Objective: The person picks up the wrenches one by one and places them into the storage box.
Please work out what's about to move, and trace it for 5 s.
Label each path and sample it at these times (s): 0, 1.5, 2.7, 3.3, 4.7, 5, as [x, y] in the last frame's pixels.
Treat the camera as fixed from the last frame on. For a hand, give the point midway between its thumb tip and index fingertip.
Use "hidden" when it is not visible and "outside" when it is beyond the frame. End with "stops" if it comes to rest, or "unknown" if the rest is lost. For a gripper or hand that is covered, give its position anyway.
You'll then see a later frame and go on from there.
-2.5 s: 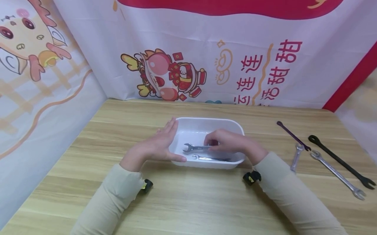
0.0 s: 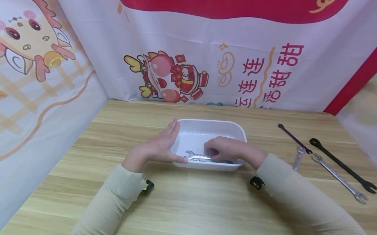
right hand: [204, 159] [216, 154] [247, 142] [258, 138] [282, 133] [284, 134]

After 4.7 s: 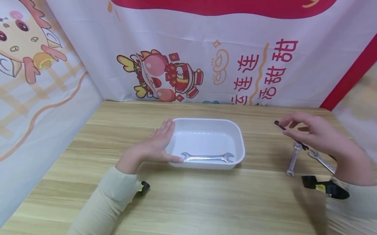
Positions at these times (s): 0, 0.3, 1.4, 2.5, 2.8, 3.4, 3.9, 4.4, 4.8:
small silver open-end wrench: [294, 160] [294, 160] [294, 160] [292, 160] [293, 159] [291, 158] [288, 159] [286, 159] [286, 156]
right hand: [277, 130] [280, 131] [292, 142] [287, 161] [287, 162] [286, 161] [283, 160] stops

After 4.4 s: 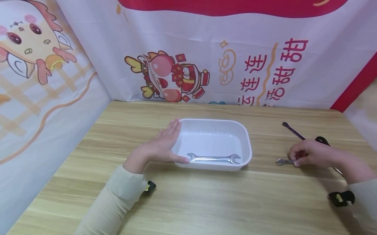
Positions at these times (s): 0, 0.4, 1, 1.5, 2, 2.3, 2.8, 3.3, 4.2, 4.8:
small silver open-end wrench: [296, 162] [296, 159] [298, 154] [297, 149] [296, 144] [293, 141] [287, 136] [280, 132] [267, 129] [257, 131]
right hand: [289, 163] [289, 161] [291, 156] [291, 152] [288, 147] [286, 144] [280, 139] [273, 134] [259, 132] [250, 134]

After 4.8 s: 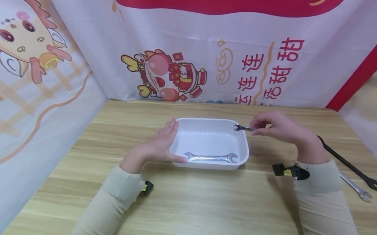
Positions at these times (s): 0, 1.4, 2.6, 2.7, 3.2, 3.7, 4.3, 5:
small silver open-end wrench: [254, 130] [225, 137] [214, 144] [213, 144] [214, 147] [215, 150] stops
right hand: [247, 133] [220, 140] [209, 147] [209, 148] [210, 150] [210, 151] stops

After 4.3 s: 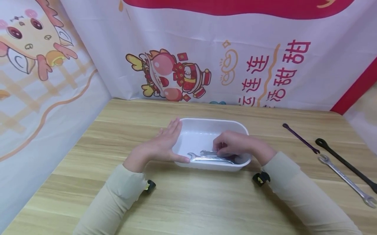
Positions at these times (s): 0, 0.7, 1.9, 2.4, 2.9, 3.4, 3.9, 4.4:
right hand: [214, 154] [213, 155] [213, 155] [214, 154] [214, 154] [217, 152] [221, 151] [227, 148]

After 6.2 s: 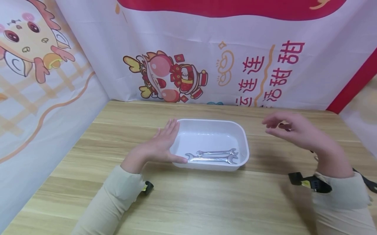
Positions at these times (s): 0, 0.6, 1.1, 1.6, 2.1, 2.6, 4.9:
right hand: [260, 129] [271, 126] [283, 123] [292, 125] [306, 129] [318, 135] unknown

